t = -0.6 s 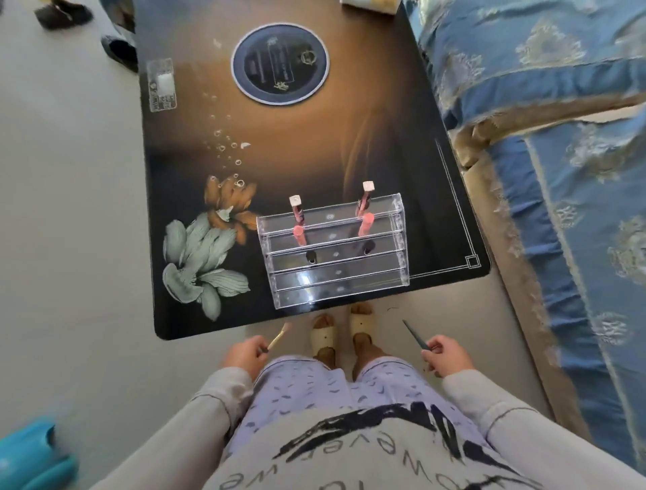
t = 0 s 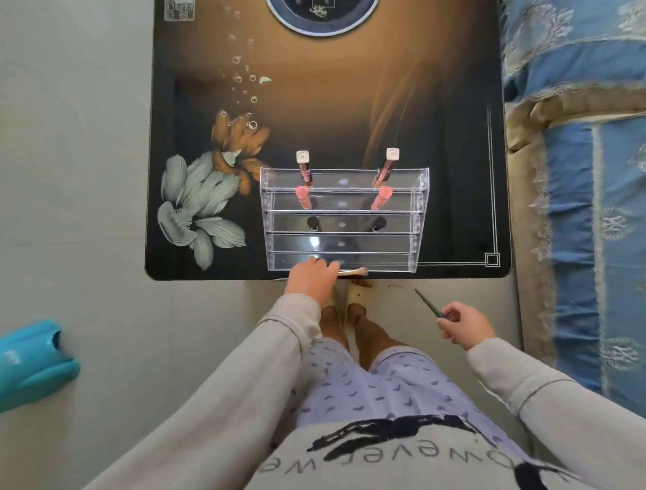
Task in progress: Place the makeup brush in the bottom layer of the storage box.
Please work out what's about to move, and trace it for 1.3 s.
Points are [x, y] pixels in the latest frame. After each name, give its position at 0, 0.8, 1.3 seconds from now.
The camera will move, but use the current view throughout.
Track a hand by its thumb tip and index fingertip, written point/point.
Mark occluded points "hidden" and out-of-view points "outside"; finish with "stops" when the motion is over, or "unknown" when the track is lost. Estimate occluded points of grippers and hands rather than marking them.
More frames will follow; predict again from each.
beige makeup brush: [343, 273] [352, 265] [330, 261]
dark green makeup brush: [432, 306] [404, 278] [332, 249]
left hand: [318, 276]/[327, 264] [336, 277]/[340, 258] [302, 303]/[311, 284]
right hand: [440, 322]/[439, 317] [408, 293]/[407, 290] [356, 258]/[335, 240]

